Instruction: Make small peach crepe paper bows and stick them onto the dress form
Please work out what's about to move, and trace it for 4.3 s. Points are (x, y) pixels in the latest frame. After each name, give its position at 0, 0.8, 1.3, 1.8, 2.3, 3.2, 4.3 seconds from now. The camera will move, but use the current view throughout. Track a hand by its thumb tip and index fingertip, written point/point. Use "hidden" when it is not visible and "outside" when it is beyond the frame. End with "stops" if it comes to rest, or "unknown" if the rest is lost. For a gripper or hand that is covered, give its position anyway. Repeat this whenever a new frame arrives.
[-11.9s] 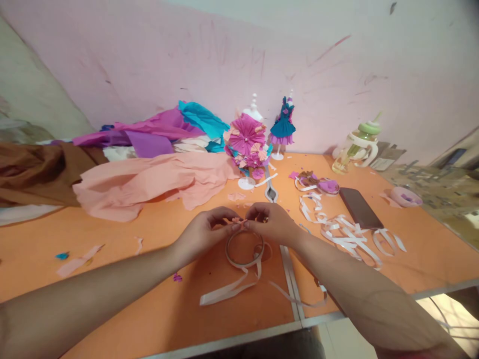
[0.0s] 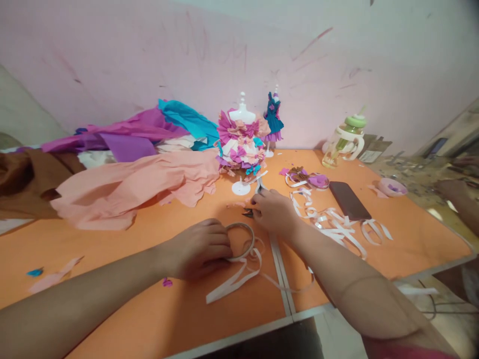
roll of double-sided tape: hidden (247, 220) (253, 207) stops
yellow and black cutter: (250, 212) (264, 206) (273, 202) stops
small peach crepe paper piece: hidden hidden (203, 199) (202, 200) (227, 222) (232, 216) (232, 216)
right hand: (257, 209)/(258, 205) (248, 214)/(253, 209) (249, 232)/(251, 230) (251, 231)/(245, 224) (239, 227)/(236, 223) (242, 227)/(238, 230) (238, 228)/(239, 230)

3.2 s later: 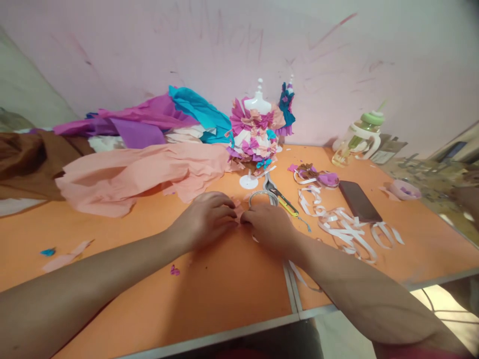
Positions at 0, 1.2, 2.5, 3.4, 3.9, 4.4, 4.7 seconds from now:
small peach crepe paper piece: (239, 209) (240, 209) (239, 215) (239, 218) stops

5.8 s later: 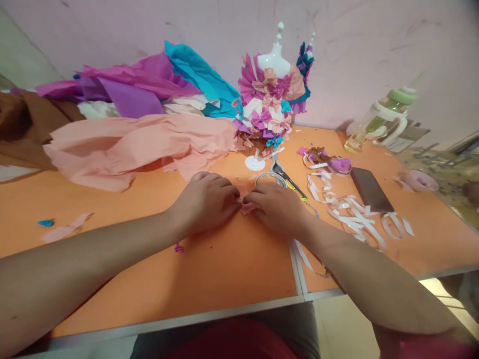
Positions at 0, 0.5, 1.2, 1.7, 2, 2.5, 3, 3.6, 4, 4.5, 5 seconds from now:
left hand: (239, 202)/(234, 203) (242, 208)/(244, 208) (239, 206)/(244, 208) (237, 207)/(241, 207) (238, 207)/(240, 208) (245, 211)/(247, 210) (242, 210)/(245, 208) stops

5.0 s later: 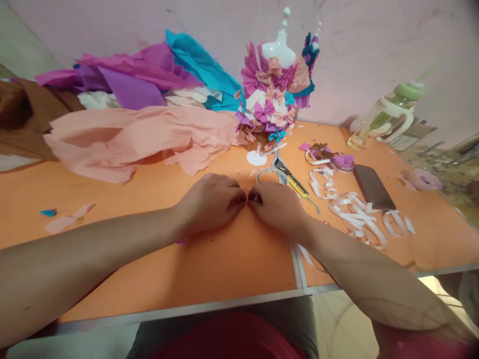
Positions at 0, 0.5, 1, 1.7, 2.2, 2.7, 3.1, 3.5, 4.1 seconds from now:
left hand: (243, 201)/(244, 203) (241, 201)/(243, 203) (244, 201)/(244, 203) (243, 202)/(243, 204) (244, 202)/(245, 202) (238, 195)/(242, 197) (231, 175)/(235, 164) (243, 195)/(249, 191) (244, 195)/(248, 195)

